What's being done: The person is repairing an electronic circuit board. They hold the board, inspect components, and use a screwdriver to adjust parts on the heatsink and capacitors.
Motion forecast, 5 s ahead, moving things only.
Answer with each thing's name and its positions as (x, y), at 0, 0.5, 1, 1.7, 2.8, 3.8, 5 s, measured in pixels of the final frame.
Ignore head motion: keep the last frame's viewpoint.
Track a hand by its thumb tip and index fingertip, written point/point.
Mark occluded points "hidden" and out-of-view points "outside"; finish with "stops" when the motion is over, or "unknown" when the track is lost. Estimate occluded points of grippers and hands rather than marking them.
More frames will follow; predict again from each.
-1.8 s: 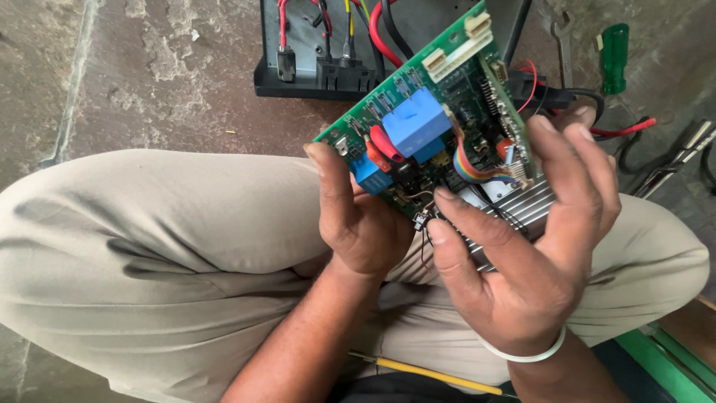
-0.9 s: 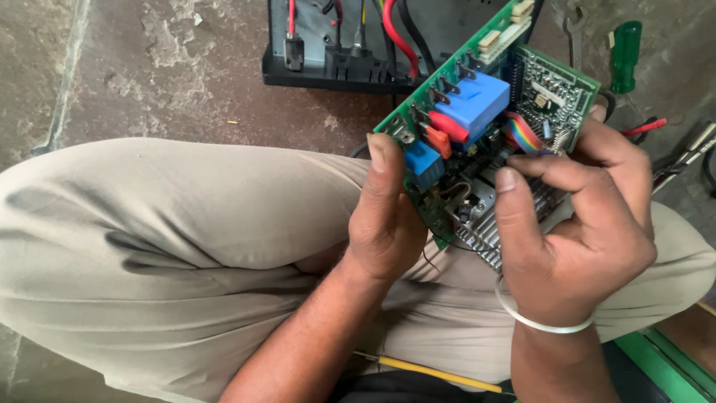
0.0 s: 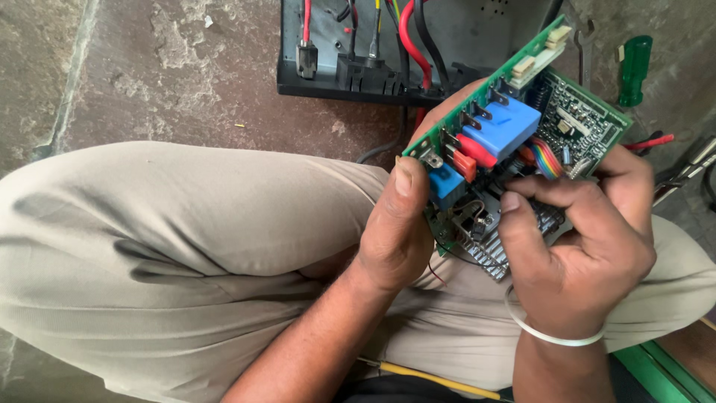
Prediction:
green circuit board with heatsinks: (506, 163) (500, 165) (491, 167) (489, 148) (533, 199) (673, 191) (658, 203)
left hand: (404, 166)/(480, 104) (376, 170)/(482, 97) (363, 162)/(453, 141) (347, 121)/(449, 100) (454, 204)/(542, 144) (436, 191)/(477, 126) (465, 291)/(504, 243)
right hand: (508, 197)/(520, 189) (489, 220)/(506, 200) (476, 223)/(494, 208) (489, 252)/(595, 182) (687, 252)/(628, 172) outside outside

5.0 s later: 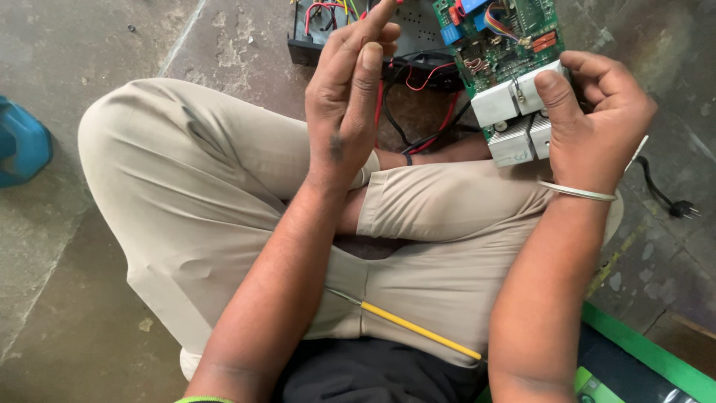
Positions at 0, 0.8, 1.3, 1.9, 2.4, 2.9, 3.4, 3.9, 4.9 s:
green circuit board with heatsinks: (506, 62) (493, 57) (470, 61) (466, 63) (465, 63) (466, 63) (470, 66) (481, 65) (475, 66)
left hand: (378, 51)/(388, 15) (427, 80)/(423, 79) (414, 74)/(424, 55) (413, 75)/(422, 63) (416, 76)/(420, 50) (420, 78)/(423, 41) (426, 84)/(426, 44) (431, 99)/(429, 49) (425, 85)/(427, 44)
right hand: (539, 73)/(568, 55) (565, 87)/(568, 55) (539, 81)/(544, 61) (549, 61)/(525, 72) (549, 56)/(518, 73) (553, 48)/(510, 63) (550, 48)/(505, 69) (559, 55)/(516, 66) (539, 55)/(504, 70)

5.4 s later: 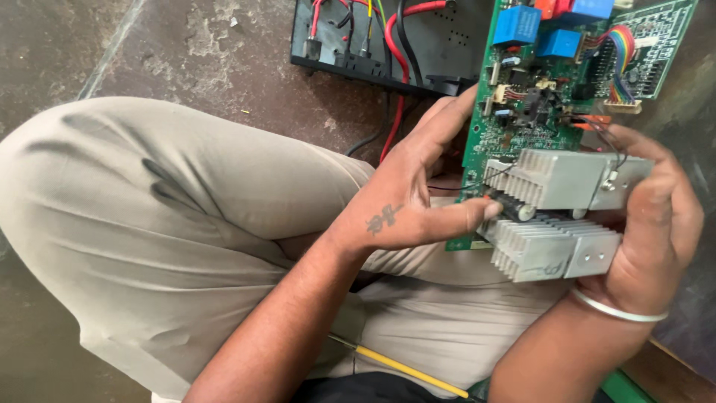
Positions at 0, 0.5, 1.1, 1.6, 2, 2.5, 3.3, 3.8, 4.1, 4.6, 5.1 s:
green circuit board with heatsinks: (554, 132) (553, 119) (538, 125) (519, 147) (507, 136) (544, 139) (502, 176) (399, 177) (397, 211) (436, 180) (483, 157)
left hand: (483, 209)/(490, 83) (488, 211)/(479, 82) (467, 206)/(479, 81) (483, 225)/(502, 103) (473, 227)/(489, 107) (522, 244)/(572, 101) (462, 273)/(516, 120) (292, 289)/(513, 148) (262, 321)/(529, 192) (398, 315)/(498, 143) (476, 270)/(448, 67)
right hand: (661, 191)/(611, 144) (624, 224)/(638, 133) (643, 255)/(647, 164) (557, 244)/(599, 200) (577, 242)/(591, 199) (562, 249)/(577, 209) (562, 282)/(592, 219) (591, 315)/(603, 265) (539, 296)/(545, 251) (583, 313)/(561, 233) (479, 296)/(547, 171)

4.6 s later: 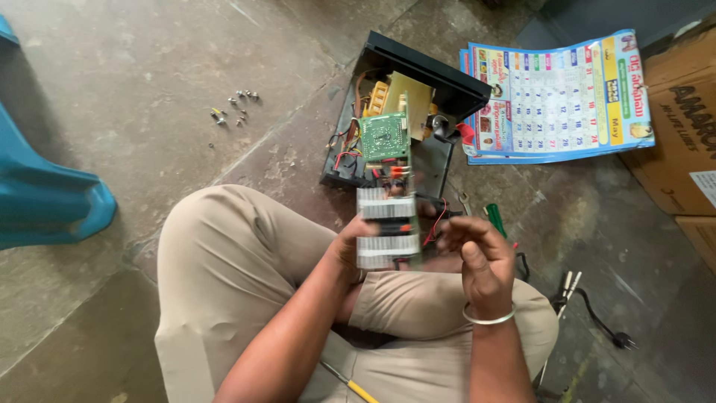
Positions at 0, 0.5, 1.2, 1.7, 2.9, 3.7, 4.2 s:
green circuit board with heatsinks: (388, 190) (410, 189) (405, 192) (417, 193) (418, 208) (418, 207) (420, 203)
left hand: (375, 231)/(419, 189) (419, 242)/(393, 163) (409, 242)/(382, 160) (432, 238)/(387, 174) (437, 240)/(411, 199) (437, 237)/(409, 197) (437, 239)/(403, 197)
right hand: (469, 248)/(456, 222) (423, 255)/(443, 198) (415, 262)/(443, 206) (452, 240)/(457, 203) (431, 208)/(439, 213) (434, 207)/(435, 196) (429, 207)/(441, 209)

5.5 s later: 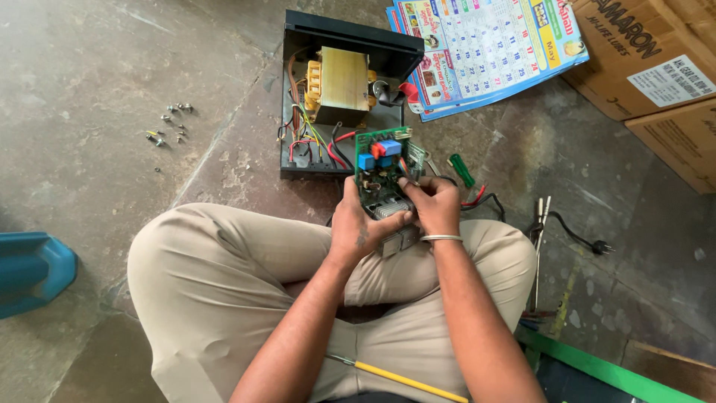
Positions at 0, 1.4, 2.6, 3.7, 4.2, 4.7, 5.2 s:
green circuit board with heatsinks: (386, 187) (384, 186) (386, 183) (389, 185) (363, 176) (359, 175) (363, 179)
small orange blade fuse: hidden hidden hidden hidden (430, 169) (448, 171) (465, 208)
left hand: (408, 218)/(369, 183) (406, 220)/(365, 187) (405, 220)/(364, 184) (401, 220)/(365, 183) (387, 204)/(350, 176) (385, 199)/(349, 173) (389, 202)/(357, 176)
right hand: (404, 184)/(410, 191) (394, 185)/(402, 182) (396, 191)/(400, 180) (397, 183)/(409, 184) (432, 172)/(431, 166) (450, 178)/(452, 157) (445, 216)/(456, 191)

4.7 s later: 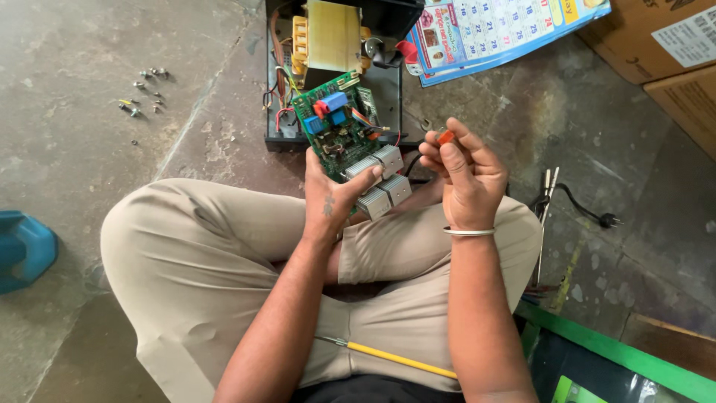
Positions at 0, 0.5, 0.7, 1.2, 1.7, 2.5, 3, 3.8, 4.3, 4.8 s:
green circuit board with heatsinks: (349, 143) (354, 148) (365, 156) (376, 175) (373, 185) (362, 164) (361, 151) (363, 146) (363, 146) (333, 134)
small orange blade fuse: (445, 137) (452, 175) (515, 278) hidden hidden hidden hidden (442, 98) stops
left hand: (378, 170)/(340, 141) (383, 173)/(349, 144) (394, 183)/(371, 142) (398, 199)/(381, 159) (403, 202)/(380, 163) (383, 190)/(356, 156) (387, 181)/(354, 147) (388, 186)/(339, 145) (383, 184)/(336, 143) (371, 170)/(323, 142)
right hand: (449, 145)/(452, 122) (438, 187)/(452, 158) (461, 260)/(497, 211) outside unknown

